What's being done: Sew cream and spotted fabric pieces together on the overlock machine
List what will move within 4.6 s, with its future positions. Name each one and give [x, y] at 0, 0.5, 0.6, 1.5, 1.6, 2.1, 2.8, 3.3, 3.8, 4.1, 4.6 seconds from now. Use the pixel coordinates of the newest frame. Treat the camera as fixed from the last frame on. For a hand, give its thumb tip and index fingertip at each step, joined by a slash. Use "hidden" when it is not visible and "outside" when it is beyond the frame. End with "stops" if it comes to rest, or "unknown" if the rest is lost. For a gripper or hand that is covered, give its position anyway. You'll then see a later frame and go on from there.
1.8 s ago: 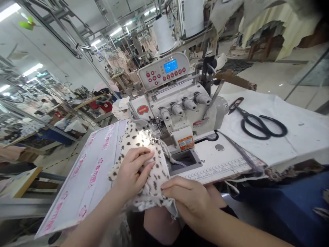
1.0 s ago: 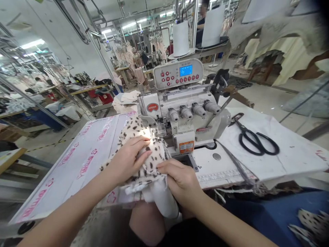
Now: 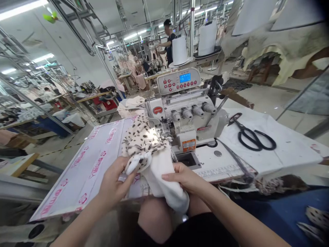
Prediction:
spotted and cream fabric hood: [149, 150] [152, 154] [153, 155] [152, 150] [152, 153] [140, 159] [140, 162] [140, 154] [139, 156] [147, 163] [151, 159]
left hand: [133, 169]/[135, 166] [155, 173]/[161, 167] [159, 160]/[163, 149] [161, 170]/[167, 158] [155, 176]/[154, 162] [124, 190]/[132, 189] [165, 199]/[164, 187] [153, 179]/[157, 164] [150, 169]/[154, 156] [149, 165]/[157, 157] [159, 170]/[170, 159]
right hand: [161, 176]/[162, 177] [166, 173]/[165, 169] [165, 174]/[166, 176] [167, 164]/[169, 168] [167, 167]/[167, 169] [156, 183]/[154, 179] [169, 178]/[158, 176] [167, 170]/[166, 160] [148, 175]/[145, 175] [163, 178]/[158, 177] [165, 178]/[166, 187]

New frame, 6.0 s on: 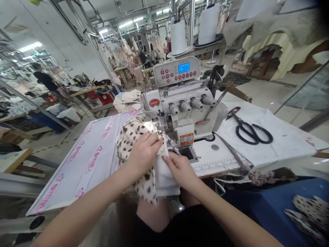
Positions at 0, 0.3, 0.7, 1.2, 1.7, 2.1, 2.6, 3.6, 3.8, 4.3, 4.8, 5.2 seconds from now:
spotted and cream fabric hood: [145, 158] [145, 157] [145, 157] [145, 153] [145, 162] [149, 163] [151, 163] [145, 160] [145, 160] [144, 162] [146, 160] [145, 160]
left hand: [159, 145]/[162, 143] [158, 145]/[162, 140] [159, 143]/[162, 138] [149, 172]/[147, 163] [167, 200]/[171, 195] [162, 169]/[166, 165] [153, 141]/[157, 136] [153, 204]/[156, 200] [158, 210]/[158, 200] [160, 236]/[169, 235] [165, 234]/[174, 234] [165, 234]/[175, 230]
right hand: [164, 156]/[170, 166] [164, 155]/[169, 163] [165, 154]/[167, 164] [167, 157]/[170, 167] [166, 170]/[166, 161] [167, 170]/[169, 178] [167, 161]/[167, 167] [168, 215]/[171, 179] [167, 217]/[166, 201] [168, 228]/[170, 236] [175, 226]/[176, 245] [176, 223]/[177, 246]

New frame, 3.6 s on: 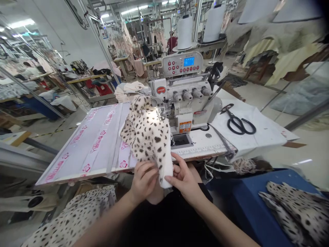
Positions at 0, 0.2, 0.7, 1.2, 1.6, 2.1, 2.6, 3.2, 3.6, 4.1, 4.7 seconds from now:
spotted and cream fabric hood: [149, 139] [150, 139] [150, 138] [151, 137] [151, 137] [150, 138] [151, 139] [149, 133] [146, 123] [144, 112] [144, 111]
left hand: [154, 174]/[157, 170] [159, 178]/[159, 169] [162, 189]/[169, 187] [166, 188]/[173, 187] [165, 189]/[173, 186] [163, 191]/[171, 190] [150, 157]/[147, 143] [149, 154]/[157, 145] [142, 136]/[156, 130] [137, 124]/[154, 120] [136, 123]/[152, 120]
right hand: [168, 177]/[171, 155] [167, 179]/[166, 170] [168, 185]/[168, 192] [173, 184]/[173, 198] [174, 182]/[174, 198] [178, 186]/[172, 187] [182, 179]/[169, 183] [182, 165]/[173, 169] [176, 144]/[169, 147] [170, 128]/[165, 130] [169, 128]/[166, 127]

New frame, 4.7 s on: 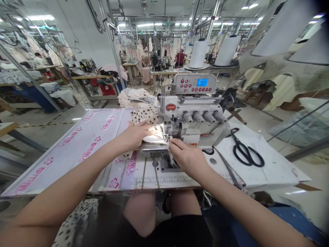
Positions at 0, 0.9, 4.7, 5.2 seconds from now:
spotted and cream fabric hood: [148, 125] hidden [98, 207] [133, 214]
right hand: [174, 150]/[171, 147] [181, 164]/[178, 164] [126, 245]/[119, 246] unknown

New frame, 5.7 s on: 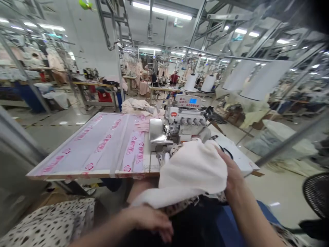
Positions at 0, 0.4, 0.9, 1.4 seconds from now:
spotted and cream fabric hood: [190, 173] [184, 213] [190, 189] [196, 206]
left hand: [174, 231]/[174, 243] [178, 181]/[186, 159] [145, 169]/[149, 169] [150, 171]/[149, 159]
right hand: [211, 150]/[202, 151] [182, 176]/[178, 175] [195, 144]/[198, 153] [189, 154]/[193, 165]

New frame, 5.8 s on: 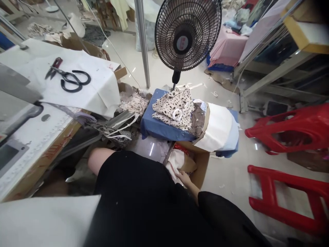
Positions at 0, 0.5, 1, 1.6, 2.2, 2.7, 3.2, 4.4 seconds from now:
cream fabric piece: [175, 163] [181, 165] [117, 182] [116, 179] [105, 186] outside hidden outside
right hand: [176, 172]/[177, 169] [187, 160]/[187, 159] [93, 236]/[101, 232] unknown

